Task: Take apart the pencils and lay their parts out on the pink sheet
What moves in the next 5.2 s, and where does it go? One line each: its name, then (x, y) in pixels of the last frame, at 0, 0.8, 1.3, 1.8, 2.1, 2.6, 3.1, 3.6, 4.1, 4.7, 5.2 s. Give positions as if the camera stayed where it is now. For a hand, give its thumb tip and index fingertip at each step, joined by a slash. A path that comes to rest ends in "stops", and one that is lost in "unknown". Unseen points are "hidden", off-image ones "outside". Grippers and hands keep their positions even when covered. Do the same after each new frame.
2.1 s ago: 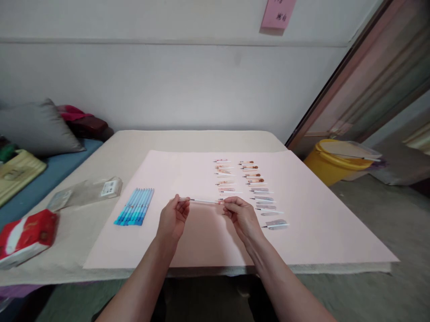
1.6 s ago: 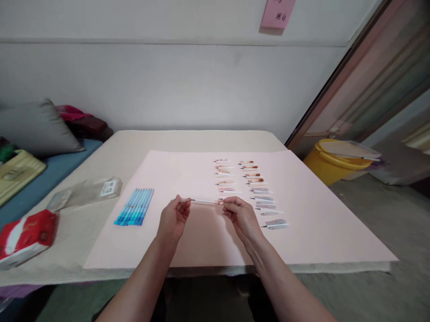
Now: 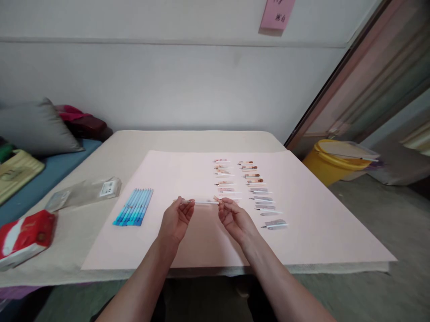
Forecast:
pale pink pencil: (202, 202) (204, 204) (213, 200) (211, 201) (208, 204) (202, 206) (206, 212) (206, 215) (211, 217) (234, 230) (239, 234)
left hand: (183, 198)/(184, 200) (186, 199)/(187, 201) (184, 198)/(186, 200) (192, 200)/(193, 202) (203, 207)/(200, 206) (199, 205)/(198, 206) (205, 210)/(204, 209) (212, 216)/(208, 215) (216, 217)/(211, 214) (218, 223)/(215, 216) (246, 263)/(236, 225)
right hand: (224, 204)/(226, 200) (221, 204)/(225, 201) (229, 199)/(232, 197) (227, 200)/(231, 197) (223, 202)/(226, 200) (215, 208)/(217, 204) (218, 207)/(218, 202) (211, 214)/(209, 209) (213, 216)/(212, 209) (239, 223)/(234, 217) (240, 228)/(234, 222)

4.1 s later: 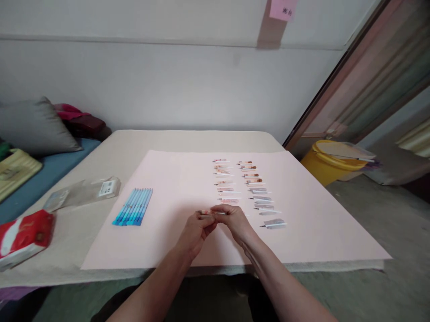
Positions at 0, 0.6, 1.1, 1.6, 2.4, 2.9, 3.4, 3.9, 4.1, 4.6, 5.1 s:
pale pink pencil: (212, 216) (234, 228) (239, 232) (246, 231) (248, 231) (239, 228) stops
blue pencil: (146, 207) (146, 207) (146, 207) (146, 207) (146, 207) (146, 207) (146, 207) (163, 207) (178, 212) (198, 217) (195, 218)
left hand: (216, 217)/(211, 214) (218, 222)/(214, 216) (245, 262)/(235, 225) (247, 267)/(235, 225) (252, 265)/(238, 224) (213, 217)/(204, 197) (173, 208)/(164, 196) (164, 207)/(163, 205) (177, 206)/(175, 197) (191, 202)/(194, 196) (189, 201)/(189, 201)
right hand: (213, 216)/(212, 209) (238, 222)/(233, 216) (239, 227)/(233, 222) (253, 221)/(246, 221) (252, 218)/(247, 218) (247, 210)/(244, 212) (226, 214)/(226, 218) (221, 216)/(220, 219) (212, 218)/(211, 222) (203, 215)/(199, 224) (200, 215)/(196, 225)

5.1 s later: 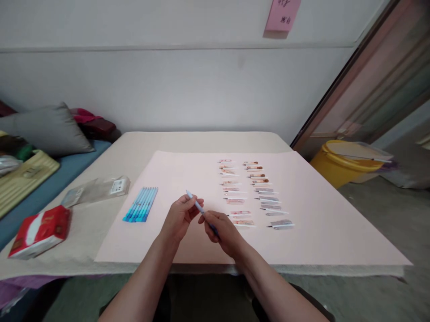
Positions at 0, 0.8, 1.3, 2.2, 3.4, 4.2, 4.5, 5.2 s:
blue pencil: (202, 212) (206, 209) (207, 210) (207, 209) (220, 199) (218, 200) (217, 200) (215, 204)
left hand: (195, 198)/(196, 199) (196, 198)/(198, 196) (201, 201)/(199, 204) (194, 197)/(191, 199) (191, 197)/(190, 198) (188, 198)/(187, 198) (188, 198)/(187, 198) (193, 200)/(192, 201)
right hand: (207, 212)/(203, 222) (207, 213)/(209, 224) (207, 214)/(210, 225) (209, 214)/(212, 224) (233, 201)/(235, 203) (231, 202)/(233, 204) (230, 203)/(231, 204) (223, 208)/(221, 209)

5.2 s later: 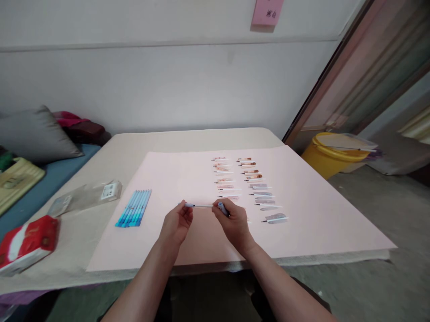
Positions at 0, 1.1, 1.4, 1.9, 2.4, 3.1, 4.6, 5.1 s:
blue pencil: (205, 206) (206, 209) (206, 210) (209, 215) (208, 216) (207, 214) hidden hidden
left hand: (187, 201)/(185, 202) (200, 206)/(198, 205) (198, 205)/(198, 204) (204, 211)/(202, 210) (211, 214)/(210, 212) (212, 214)/(211, 214) unknown
right hand: (216, 207)/(214, 209) (212, 209)/(212, 212) (211, 211)/(210, 215) (214, 204)/(210, 211) (208, 214)/(203, 217) (215, 227)/(204, 223) (228, 205)/(223, 196) (229, 204)/(223, 196)

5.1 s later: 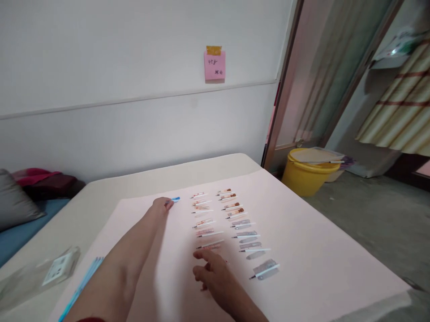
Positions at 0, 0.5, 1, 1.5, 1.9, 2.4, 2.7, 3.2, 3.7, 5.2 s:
blue pencil: (102, 283) (102, 283) (102, 283) (102, 283) (102, 283) (102, 283) (106, 287) (132, 278) (163, 274) (164, 278)
right hand: (198, 271)/(194, 256) (194, 273)/(191, 259) (193, 274)/(190, 262) (193, 275)/(190, 263) (194, 273)/(190, 262) (178, 289)/(175, 281) (177, 288)/(174, 281) (173, 296)/(170, 291) (170, 279)/(161, 293) (163, 295)/(165, 311)

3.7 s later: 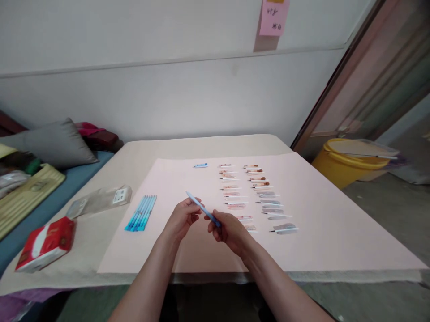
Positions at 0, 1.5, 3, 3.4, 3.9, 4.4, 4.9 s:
blue pencil: (204, 210) (206, 212) (206, 211) (206, 211) (201, 207) (212, 209) (218, 204)
left hand: (201, 207)/(201, 201) (199, 202)/(199, 204) (200, 203)/(199, 202) (200, 202)/(199, 200) (188, 198)/(186, 200) (202, 204)/(202, 205) (191, 202)/(190, 203)
right hand: (215, 210)/(207, 218) (211, 218)/(212, 228) (213, 217)/(216, 228) (213, 217)/(215, 228) (215, 216)/(219, 227) (221, 210)/(219, 214) (235, 208)/(232, 204)

